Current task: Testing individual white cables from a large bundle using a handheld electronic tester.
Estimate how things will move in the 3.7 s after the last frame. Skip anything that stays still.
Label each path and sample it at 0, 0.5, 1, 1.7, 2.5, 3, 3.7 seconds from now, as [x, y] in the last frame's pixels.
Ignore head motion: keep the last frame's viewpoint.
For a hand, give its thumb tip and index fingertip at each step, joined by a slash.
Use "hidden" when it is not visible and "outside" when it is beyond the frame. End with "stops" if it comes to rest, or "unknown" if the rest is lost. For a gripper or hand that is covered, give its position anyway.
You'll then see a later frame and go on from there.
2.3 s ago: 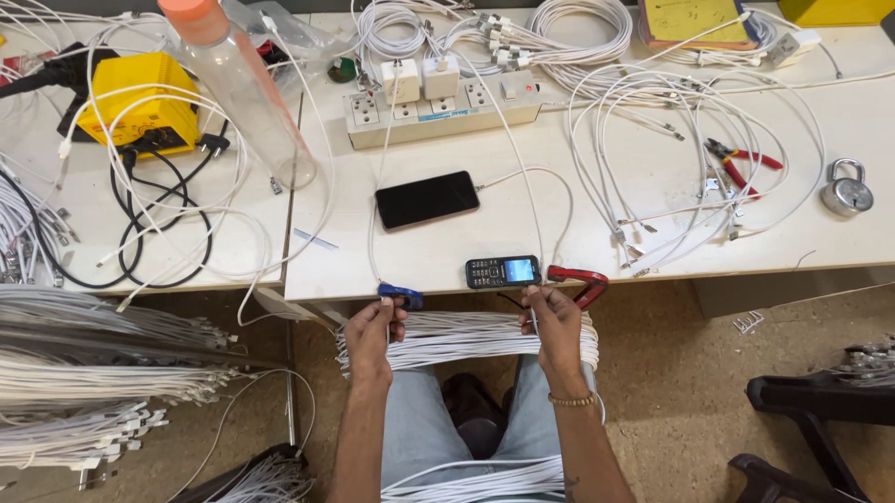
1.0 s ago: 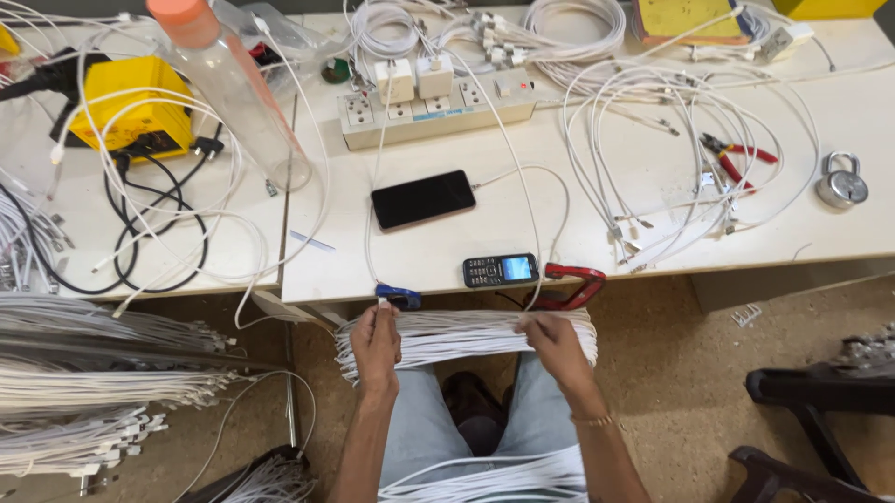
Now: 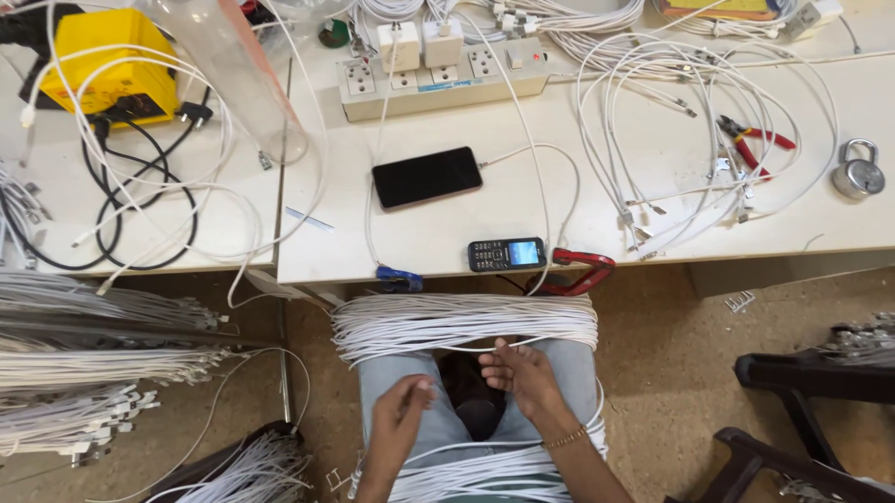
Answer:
white USB cable: [468, 349] [465, 366] [461, 409] [457, 473] [459, 479] [446, 475] hidden
left hand: [423, 386]/[431, 379] [236, 365]/[241, 383] unknown
right hand: [503, 343]/[497, 353] [665, 332]/[659, 330] [678, 331]/[679, 328] [540, 284]/[528, 283] [533, 278]/[530, 279] [503, 335]/[492, 331] [879, 194]/[868, 181]

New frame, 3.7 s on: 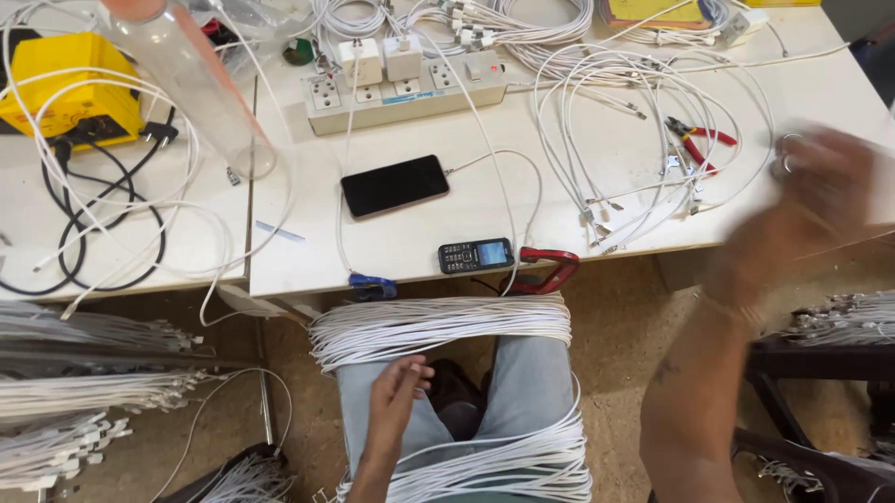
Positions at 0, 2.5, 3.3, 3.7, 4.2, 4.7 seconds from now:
white USB cable: hidden [395, 463] [437, 469] stops
left hand: [413, 364]/[420, 357] [217, 472]/[229, 461] [385, 350]/[402, 352] [375, 343]/[389, 344] [371, 303]/[382, 301] [366, 295]/[376, 295]
right hand: [807, 175]/[797, 164] [586, 314]/[586, 315] [510, 275]/[499, 277] stops

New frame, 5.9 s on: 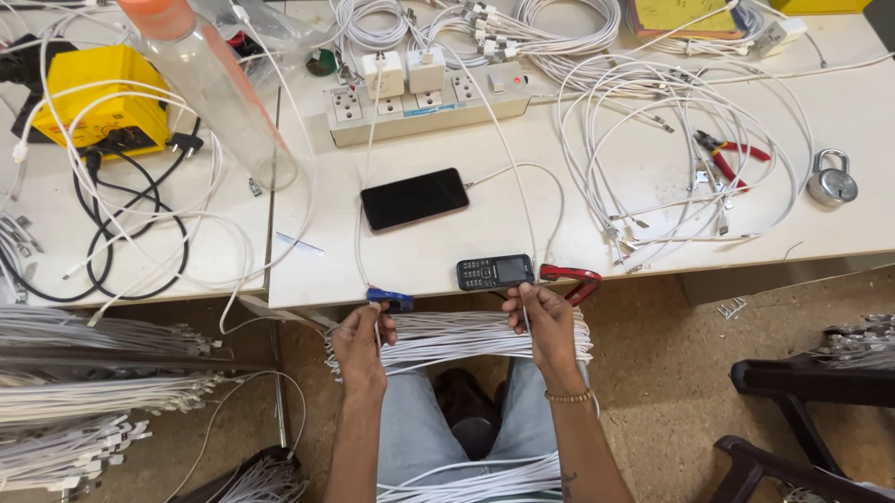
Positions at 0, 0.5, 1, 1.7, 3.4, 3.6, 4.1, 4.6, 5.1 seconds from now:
left hand: [375, 306]/[384, 308] [375, 311]/[387, 313] [376, 313]/[388, 324] [336, 414]/[327, 403] [146, 489]/[178, 484] [350, 391]/[360, 382] [397, 377]/[407, 365] [392, 376]/[402, 364] [399, 374]/[417, 368]
right hand: [526, 286]/[512, 294] [529, 293]/[515, 299] [524, 302]/[512, 309] [521, 370]/[507, 372] [616, 318]/[608, 305] [553, 298]/[537, 298] [533, 293]/[523, 295] [529, 291]/[522, 288] [530, 290]/[520, 288]

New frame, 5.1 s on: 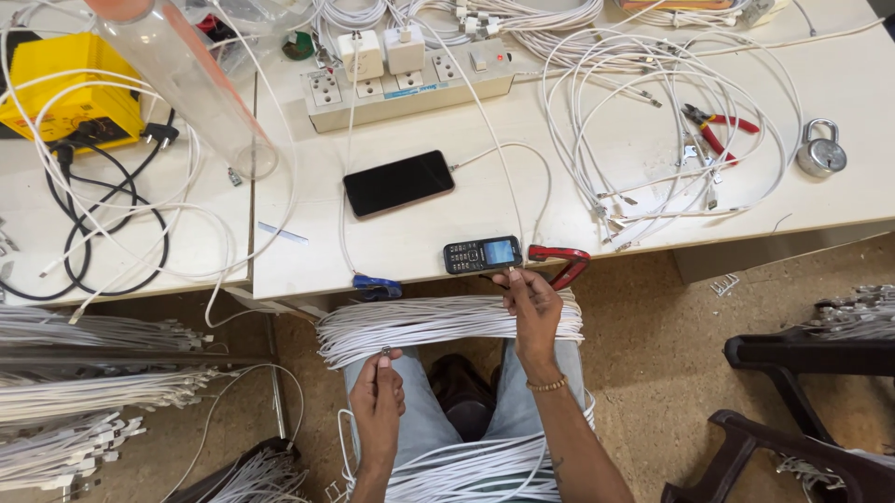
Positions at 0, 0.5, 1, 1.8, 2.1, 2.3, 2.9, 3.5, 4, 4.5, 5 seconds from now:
left hand: [386, 362]/[404, 356] [363, 299]/[383, 299] [362, 302]/[380, 299] [361, 295]/[380, 295] [360, 295]/[378, 297] [359, 295]/[376, 296] [360, 298]/[378, 303] [359, 315]/[375, 330] [295, 448]/[261, 452] [392, 340]/[362, 291] [372, 381]/[335, 346]
right hand: [515, 274]/[506, 272] [514, 272]/[506, 275] [513, 273]/[505, 278] [511, 273]/[504, 279] [513, 273]/[506, 278] [510, 273]/[501, 280] [512, 275]/[499, 284] [516, 310]/[506, 319] [612, 358]/[626, 348] [492, 329]/[479, 300] [465, 342]/[454, 322]

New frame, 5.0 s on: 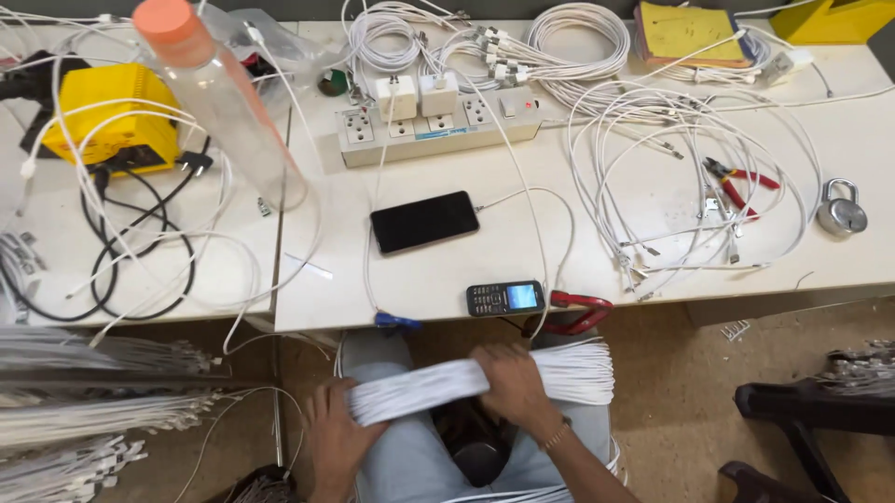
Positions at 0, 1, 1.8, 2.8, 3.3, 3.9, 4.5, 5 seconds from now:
white USB cable: hidden hidden [481, 418] [467, 502] outside outside outside outside
left hand: [392, 420]/[356, 381] [466, 437]/[472, 435] [478, 424]/[489, 430] unknown
right hand: [487, 384]/[476, 363] [519, 396]/[513, 406] [516, 411]/[504, 422] [718, 380]/[716, 375] [528, 355]/[521, 346] [546, 327]/[544, 322] [543, 319]/[530, 316] [541, 317]/[529, 318]

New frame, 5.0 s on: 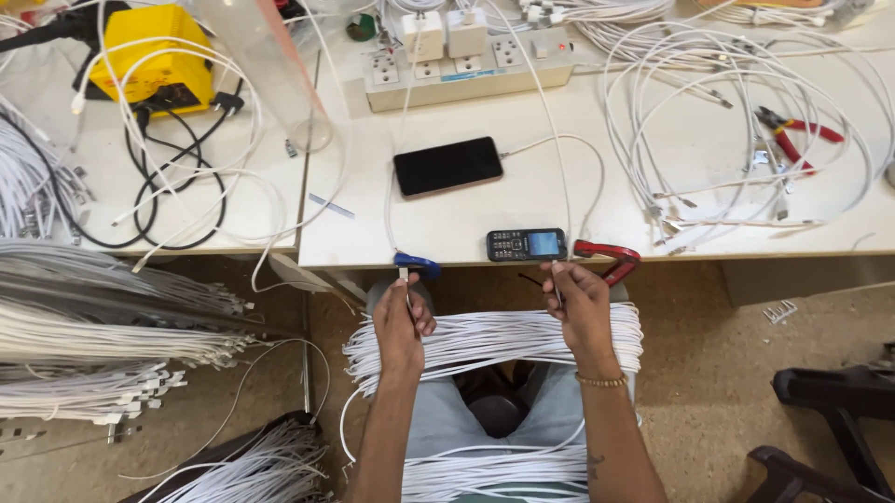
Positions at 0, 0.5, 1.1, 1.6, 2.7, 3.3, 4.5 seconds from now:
left hand: [402, 281]/[418, 277] [400, 278]/[417, 276] [398, 277]/[415, 274] [397, 273]/[413, 275] [397, 272]/[411, 286] [387, 318]/[390, 335] [455, 412]/[457, 399]
right hand: [556, 266]/[544, 267] [556, 265]/[543, 267] [555, 266]/[542, 268] [554, 266]/[542, 270] [553, 263]/[541, 271] [585, 319]/[581, 315] [523, 353]/[507, 363]

